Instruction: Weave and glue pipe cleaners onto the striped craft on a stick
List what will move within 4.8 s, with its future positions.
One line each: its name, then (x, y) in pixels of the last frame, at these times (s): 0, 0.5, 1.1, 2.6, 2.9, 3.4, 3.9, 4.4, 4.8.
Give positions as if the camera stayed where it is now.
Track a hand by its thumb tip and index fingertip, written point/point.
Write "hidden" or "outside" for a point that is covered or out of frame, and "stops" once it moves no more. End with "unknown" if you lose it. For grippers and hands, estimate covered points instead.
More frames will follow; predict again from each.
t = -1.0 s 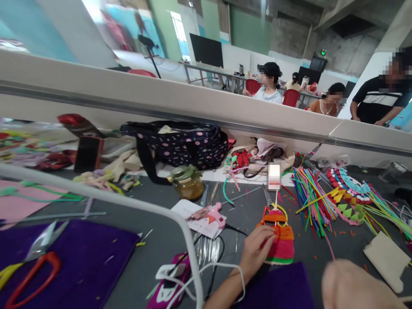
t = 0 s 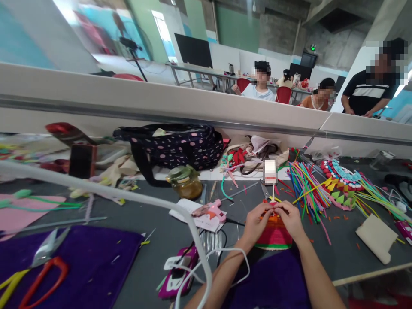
left hand: (272, 211)/(275, 212) (271, 212)/(274, 212) (270, 213)/(273, 214) (253, 210)/(254, 211) (250, 209)/(250, 212) (259, 208)/(260, 207) (270, 216)/(274, 214) (263, 211)/(263, 213) (252, 209)/(250, 214)
right hand: (276, 208)/(273, 209) (278, 208)/(273, 211) (276, 210)/(273, 212) (299, 209)/(298, 212) (300, 211)/(299, 213) (289, 212)/(285, 216) (279, 222)/(275, 221) (288, 219)/(284, 217) (295, 222)/(291, 223)

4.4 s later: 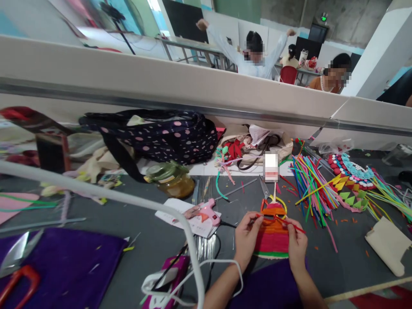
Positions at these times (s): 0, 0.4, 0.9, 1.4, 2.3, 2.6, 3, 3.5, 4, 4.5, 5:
striped pipe cleaner craft on a stick: (273, 235) (273, 235) (274, 236) (275, 239) (275, 238) (272, 236) (271, 235) (268, 232) (269, 241) (270, 244) (269, 247)
red pipe cleaner: (278, 220) (275, 222) (274, 223) (273, 224) (276, 220) (272, 215) (269, 215) (267, 213) (261, 222) (260, 224) (259, 230)
left hand: (262, 218)/(262, 218) (250, 213)/(248, 218) (248, 222)/(246, 227) (249, 223)/(247, 226) (255, 225)/(253, 222) (258, 224)/(263, 219) (253, 221)/(265, 215) (249, 217)/(265, 209) (258, 226)/(268, 218) (256, 225)/(266, 223) (259, 230)/(267, 227)
right hand: (291, 225)/(286, 221) (299, 227)/(294, 228) (303, 221)/(298, 221) (304, 222)/(298, 221) (299, 222)/(300, 223) (296, 218)/(297, 220) (292, 216)/(294, 217) (295, 212)/(295, 211) (276, 222)/(273, 222) (280, 218)/(281, 218) (276, 233)/(274, 214)

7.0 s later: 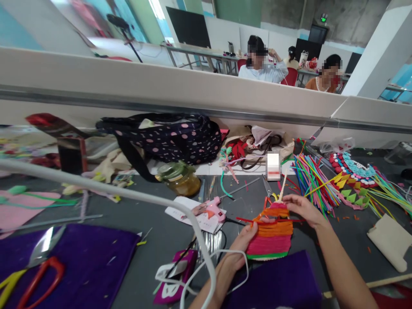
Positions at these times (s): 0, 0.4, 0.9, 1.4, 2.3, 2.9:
left hand: (259, 221)/(268, 220) (257, 222)/(267, 219) (255, 221)/(264, 219) (254, 221)/(263, 219) (252, 221)/(262, 220) (250, 222)/(259, 223)
right hand: (286, 206)/(281, 200) (284, 181)/(281, 168) (280, 175)/(278, 162) (281, 175)/(279, 163) (281, 171)/(279, 160) (281, 169)/(278, 160)

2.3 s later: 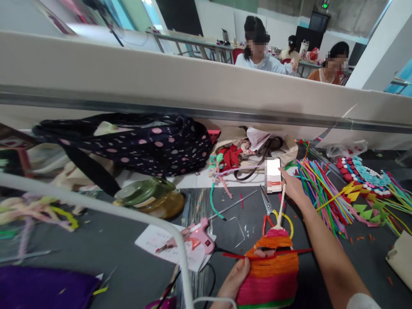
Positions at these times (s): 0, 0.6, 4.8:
striped pipe cleaner craft on a stick: (272, 270) (270, 267) (271, 262)

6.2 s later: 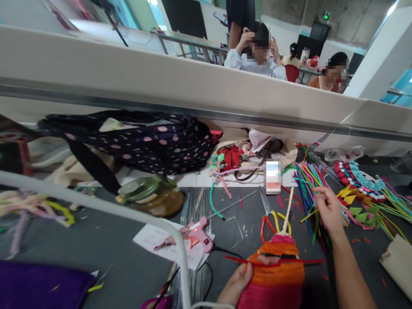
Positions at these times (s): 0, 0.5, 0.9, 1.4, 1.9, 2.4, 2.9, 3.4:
striped pipe cleaner craft on a stick: (276, 275) (272, 286) (271, 282) (273, 287) (284, 281) (286, 251) (277, 243) (275, 245)
red pipe cleaner: (274, 263) (265, 274) (263, 270) (270, 274) (286, 257) (283, 230) (274, 227) (274, 228)
left hand: (253, 263)/(267, 258) (246, 273)/(262, 258) (243, 273)/(260, 267) (245, 276)/(262, 266) (256, 264)/(270, 261) (266, 240)/(266, 228) (255, 236)/(258, 228) (255, 235)/(259, 226)
right hand: (315, 195)/(310, 188) (284, 186)/(280, 174) (285, 184)/(280, 174) (296, 192)/(292, 184) (324, 264)/(316, 246) (309, 230)/(304, 222) (304, 224)/(300, 222) (299, 225)/(299, 222)

